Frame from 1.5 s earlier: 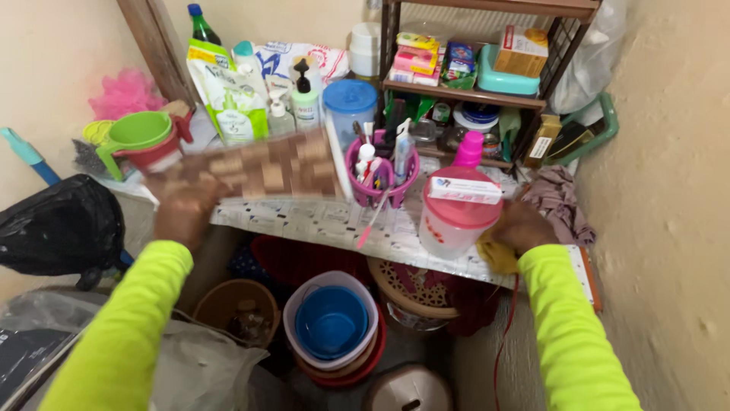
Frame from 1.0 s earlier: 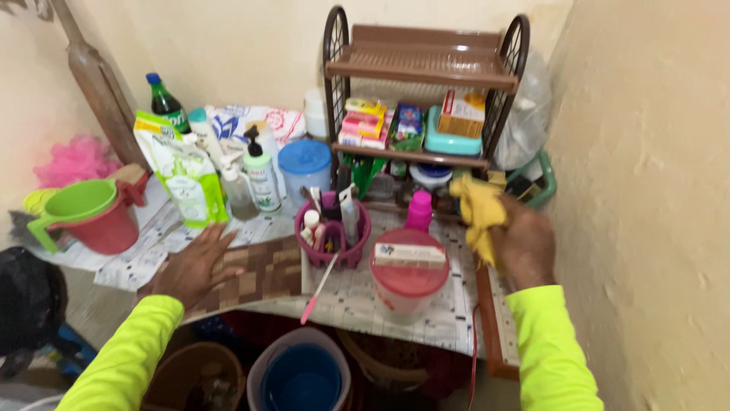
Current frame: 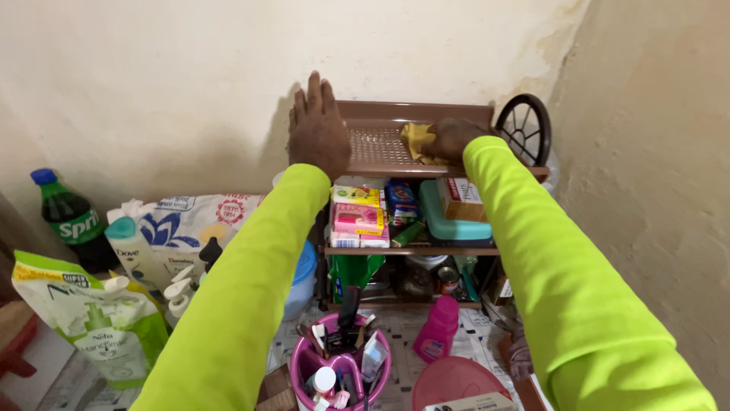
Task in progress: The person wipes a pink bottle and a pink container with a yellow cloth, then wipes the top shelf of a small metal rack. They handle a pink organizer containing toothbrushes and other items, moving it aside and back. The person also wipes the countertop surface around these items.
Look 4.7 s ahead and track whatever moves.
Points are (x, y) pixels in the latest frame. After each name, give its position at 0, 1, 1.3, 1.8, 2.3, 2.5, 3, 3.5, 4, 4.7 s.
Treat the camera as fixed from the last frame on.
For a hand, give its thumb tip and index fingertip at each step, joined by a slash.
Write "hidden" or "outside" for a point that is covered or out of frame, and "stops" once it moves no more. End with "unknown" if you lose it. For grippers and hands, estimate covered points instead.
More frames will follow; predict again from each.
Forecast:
yellow cloth: (419, 142) (408, 152) (377, 154) (470, 162) (399, 154) (385, 137) (358, 113) (350, 117) (518, 143) (524, 137)
left hand: (342, 121)/(322, 80) (342, 126)/(333, 81) (349, 134)/(333, 85) (341, 137)/(337, 82) (340, 137)/(333, 82) (344, 126)/(327, 78) (356, 117)/(296, 73) (351, 137)/(296, 77) (377, 137)/(380, 116) (370, 144)/(368, 100)
right hand: (421, 151)/(430, 137) (399, 131)/(402, 130) (348, 140)/(341, 128) (461, 165)/(460, 160) (404, 159)/(390, 148) (388, 134)/(386, 125) (346, 85)/(344, 73) (345, 105)/(334, 93) (513, 131)/(510, 114) (525, 110)/(515, 98)

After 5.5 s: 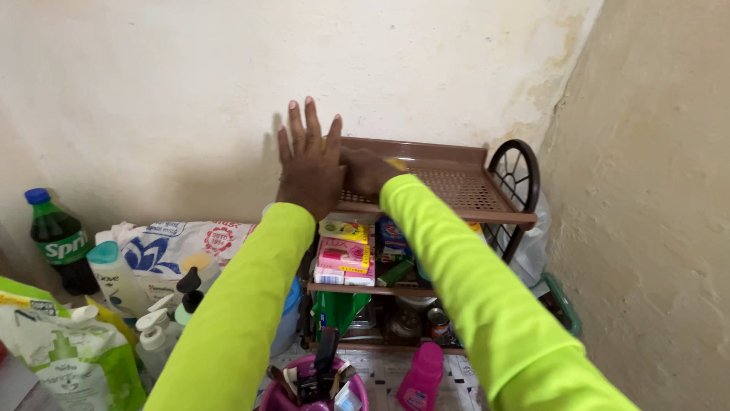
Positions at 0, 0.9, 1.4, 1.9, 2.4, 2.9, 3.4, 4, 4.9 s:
yellow cloth: (395, 166) (349, 183) (446, 197) (351, 177) (352, 172) (384, 165) (367, 177) (521, 264) outside
left hand: (342, 156)/(336, 111) (339, 166)/(323, 119) (333, 158)/(318, 121) (334, 157)/(319, 119) (342, 157)/(333, 128) (336, 158)/(330, 131) (344, 161)/(333, 152) (338, 151)/(326, 124) outside
right hand: (326, 168)/(321, 154) (347, 190)/(337, 159) (465, 210)/(437, 192) (353, 192)/(344, 164) (366, 182)/(358, 163) (389, 179)/(398, 173) (390, 193)/(369, 181) (553, 280)/(534, 259) outside

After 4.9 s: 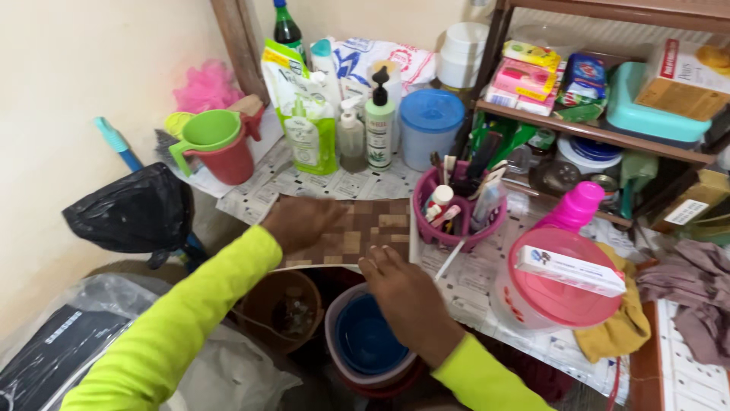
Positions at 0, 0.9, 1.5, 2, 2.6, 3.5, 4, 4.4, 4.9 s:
brown checkered shelf liner: (340, 232) (281, 62) outside outside outside outside stops
small long white box: (569, 272) (569, 272) (569, 272) (569, 272) (569, 272) (569, 272) (569, 272) (563, 281) (585, 263)
left hand: (338, 240)/(344, 208) (250, 128)/(257, 72) outside outside/(582, 8) outside (642, 13)/outside (581, 282)/(590, 211) (537, 306)/(540, 246) (549, 278)/(559, 244)
right hand: (379, 288)/(364, 258) (366, 145)/(360, 108) outside (705, 24)/(703, 22) outside (597, 82)/outside (611, 322)/(628, 224) (585, 309)/(600, 267) (644, 306)/(687, 254)

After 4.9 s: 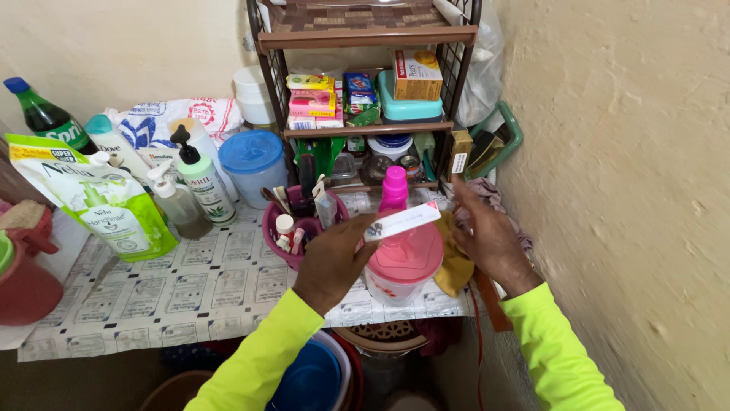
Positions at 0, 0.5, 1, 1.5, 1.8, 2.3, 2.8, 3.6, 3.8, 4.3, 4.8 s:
yellow cloth: (453, 260) (464, 247) (408, 252) (429, 251) (451, 265) stops
small long white box: (401, 221) (400, 232) (378, 238) (390, 235) (397, 206) (437, 14) outside (425, 14) stops
left hand: (378, 245)/(375, 215) (379, 252)/(376, 223) (378, 254)/(373, 226) (379, 252)/(375, 226) (373, 228)/(370, 198) (397, 47)/outside (409, 45)/(383, 41) (410, 53)/(393, 35) (413, 53)/(406, 14) (412, 60)/(394, 20) (413, 82)/(396, 23)
right hand: (446, 234)/(452, 186) (490, 232)/(480, 220) (393, 232)/(383, 210) (410, 241)/(404, 214) (443, 222)/(449, 180) (457, 54)/(463, 13) (425, 16)/(436, 10) (425, 14)/(433, 21) (425, 27)/(436, 15) (413, 64)/(438, 9) (415, 86)/(444, 12)

